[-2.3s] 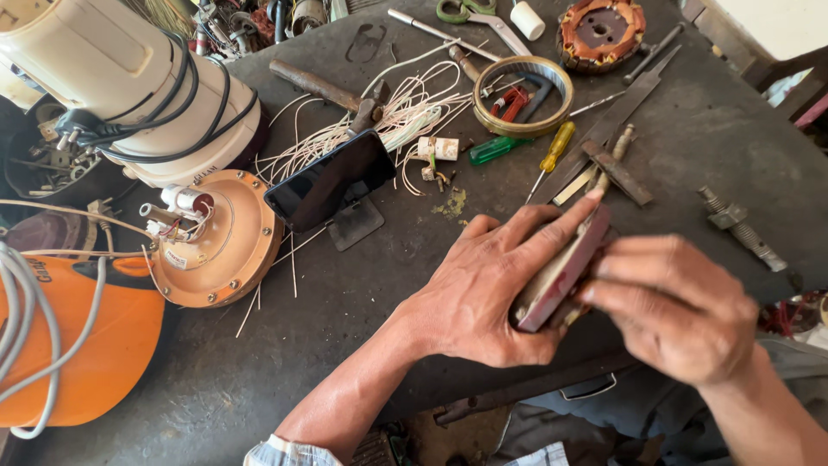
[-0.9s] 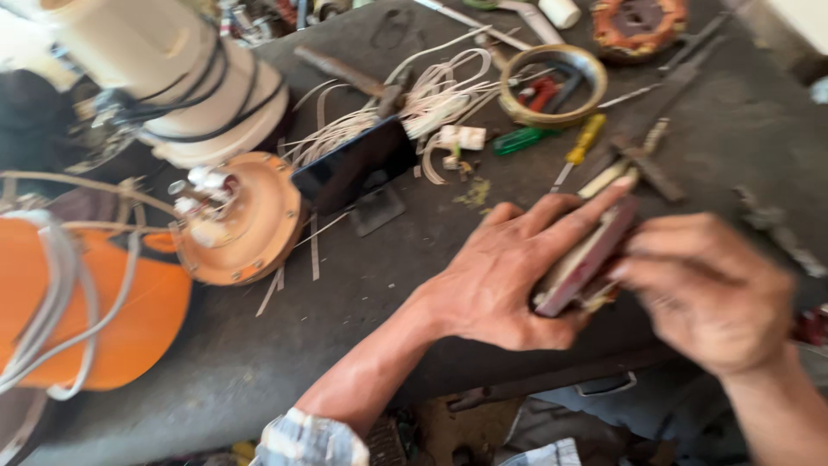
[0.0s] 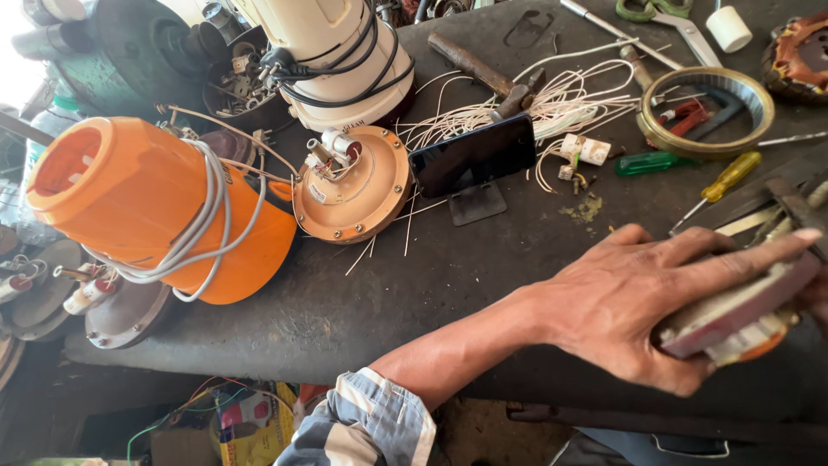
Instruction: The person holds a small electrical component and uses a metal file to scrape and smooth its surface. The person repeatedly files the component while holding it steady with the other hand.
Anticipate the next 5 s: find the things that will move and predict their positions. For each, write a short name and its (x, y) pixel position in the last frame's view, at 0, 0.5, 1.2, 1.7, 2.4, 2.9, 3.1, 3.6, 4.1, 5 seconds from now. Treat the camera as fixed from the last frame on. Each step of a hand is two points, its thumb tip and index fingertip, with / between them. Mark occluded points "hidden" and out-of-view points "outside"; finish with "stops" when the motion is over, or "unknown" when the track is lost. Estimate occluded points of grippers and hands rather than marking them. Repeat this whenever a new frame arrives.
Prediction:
motor stator with round maroon cover: (740, 311) (733, 314) (678, 285) (656, 286) (654, 281) (654, 281) (653, 281) (654, 281) (659, 281) (668, 288)
short brown filing strip: hidden hidden outside (784, 310) (783, 275) (790, 265) (805, 317) (769, 303) (797, 284) outside
left hand: (698, 370)/(791, 233) (700, 374)/(767, 243) (634, 349)/(730, 207) (589, 335)/(715, 210) (600, 336)/(715, 203) (598, 335)/(712, 203) (598, 335)/(713, 204) (602, 338)/(712, 203) (607, 340)/(717, 205) (618, 346)/(733, 213)
right hand: (710, 293)/(704, 254) (701, 281)/(702, 254) outside (817, 310)/(814, 290) (791, 296)/(810, 262) (767, 300)/outside (759, 304)/(793, 299) (762, 302)/(759, 280) (818, 297)/outside outside

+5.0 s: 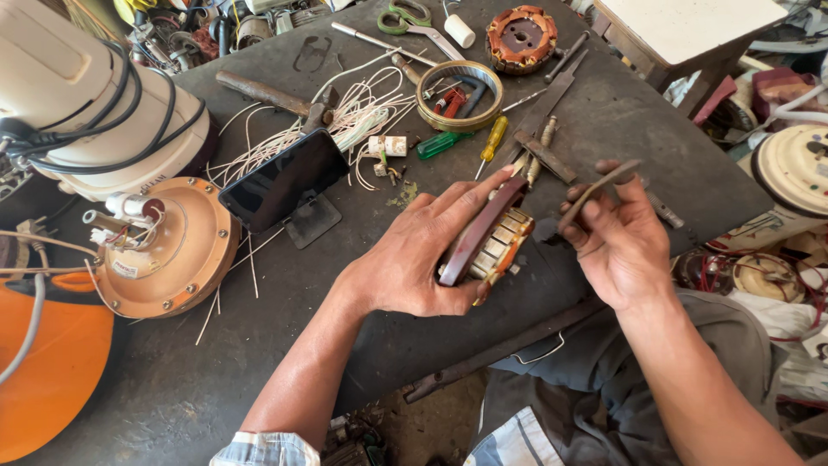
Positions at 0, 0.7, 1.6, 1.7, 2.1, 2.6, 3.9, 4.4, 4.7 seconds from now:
motor stator with round maroon cover: (488, 237) (501, 247) (509, 263) (507, 256) (504, 252) (505, 249) (506, 237) (507, 236) (512, 239)
short brown filing strip: (594, 190) (555, 274) (533, 337) (547, 322) (576, 276) (552, 324) hidden hidden hidden
left hand: (474, 299)/(504, 165) (483, 308)/(521, 173) (484, 324)/(533, 185) (487, 320)/(528, 182) (481, 317)/(526, 182) (490, 306)/(521, 186) (487, 296)/(529, 173) (494, 298)/(529, 171) (502, 297)/(532, 172)
right hand: (597, 206)/(603, 171) (557, 247)/(550, 234) (539, 283)/(544, 281) (538, 290)/(539, 285) (550, 255)/(567, 248) (528, 287)/(539, 276) (554, 252)/(559, 243) (554, 251)/(550, 251) (542, 256)/(543, 259)

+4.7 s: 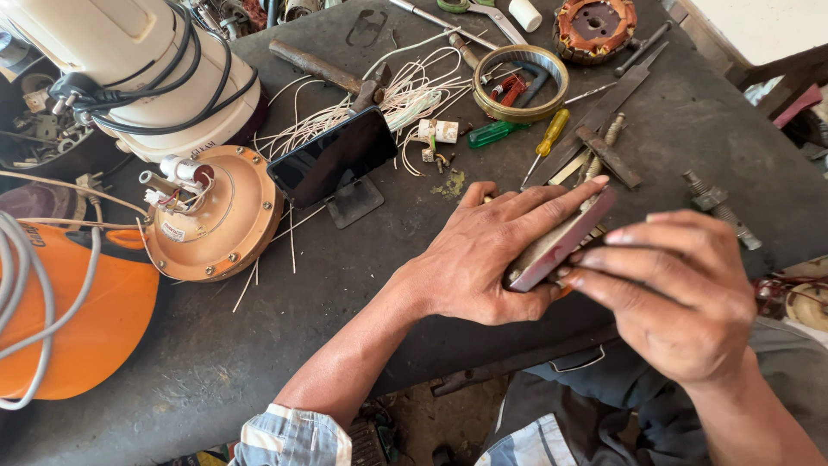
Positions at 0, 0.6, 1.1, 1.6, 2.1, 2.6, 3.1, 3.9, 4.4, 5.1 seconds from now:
right hand: (590, 263)/(591, 266) (592, 255)/(593, 258) (606, 253)/(603, 259) (601, 245)/(597, 251) (597, 261)/(594, 266) (617, 238)/(606, 247) (607, 251)/(600, 263) (622, 234)/(609, 244) (613, 248)/(603, 251) (614, 244)/(605, 255)

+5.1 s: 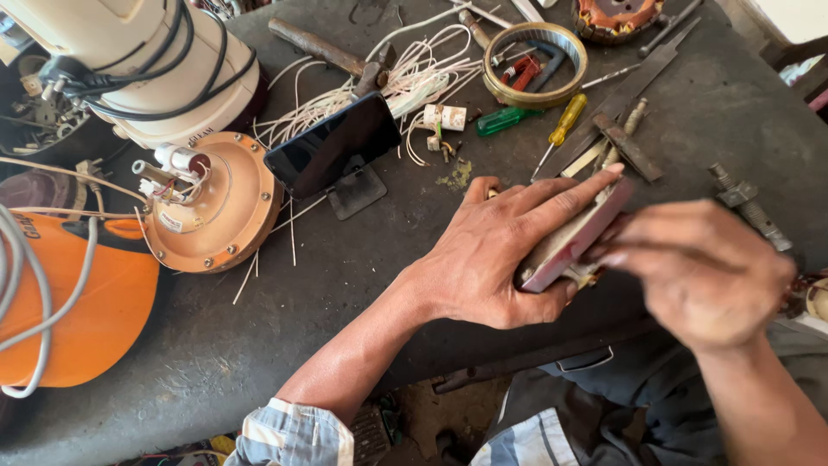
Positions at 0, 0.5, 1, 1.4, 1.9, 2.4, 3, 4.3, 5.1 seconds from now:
left hand: (556, 300)/(608, 162) (551, 308)/(607, 164) (550, 306)/(605, 165) (547, 303)/(600, 161) (555, 297)/(597, 161) (551, 303)/(604, 160) (545, 304)/(596, 164) (541, 308)/(597, 165) (550, 305)/(605, 162)
right hand: (629, 239)/(618, 251) (646, 231)/(628, 246) (612, 258)/(613, 269) (615, 246)/(614, 255) (610, 252)/(613, 261) (633, 230)/(615, 243) (634, 227)/(623, 233) (621, 240)/(609, 248) (634, 226)/(625, 239)

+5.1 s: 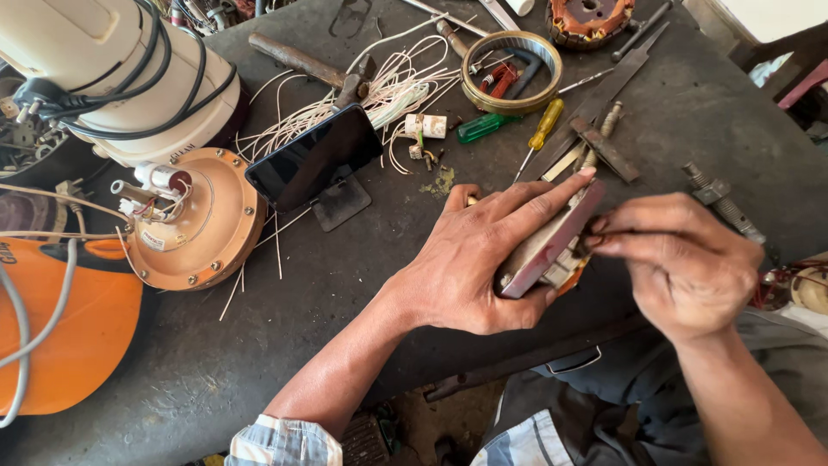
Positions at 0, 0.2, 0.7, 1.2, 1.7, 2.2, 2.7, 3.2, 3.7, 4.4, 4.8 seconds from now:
left hand: (537, 308)/(582, 165) (534, 311)/(580, 168) (539, 307)/(582, 168) (534, 314)/(581, 173) (537, 308)/(580, 168) (533, 307)/(579, 168) (534, 302)/(580, 164) (524, 307)/(574, 171) stops
right hand: (616, 226)/(607, 239) (608, 255)/(597, 266) (613, 234)/(599, 253) (609, 246)/(604, 261) (606, 243)/(600, 257) (605, 233)/(598, 248) (593, 258)/(581, 264) (602, 230)/(588, 236) (597, 254)/(582, 265) (590, 256)/(575, 260) (583, 255)/(570, 259)

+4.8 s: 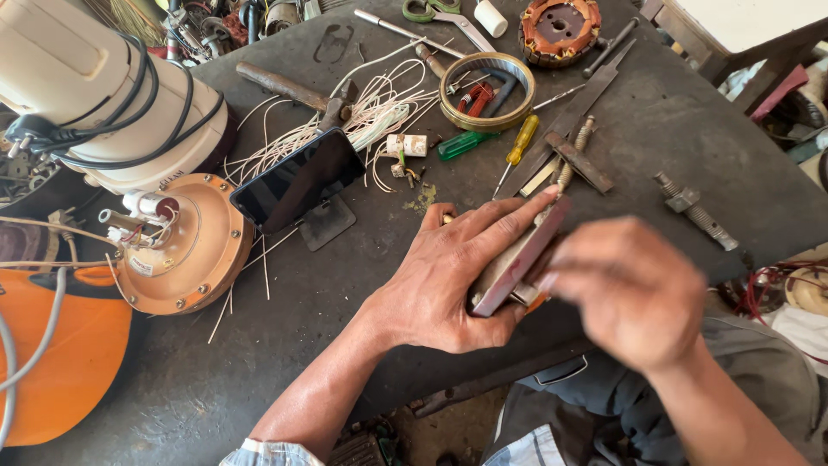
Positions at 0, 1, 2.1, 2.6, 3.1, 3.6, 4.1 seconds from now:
left hand: (504, 320)/(544, 184) (506, 324)/(548, 187) (510, 328)/(554, 191) (510, 330)/(553, 192) (503, 331)/(549, 195) (505, 332)/(552, 193) (508, 337)/(556, 200)
right hand: (565, 265)/(552, 269) (584, 239)/(571, 245) (592, 256)/(573, 258) (580, 264)/(571, 276) (579, 267)/(569, 274) (577, 262)/(573, 266) (574, 278)/(571, 281)

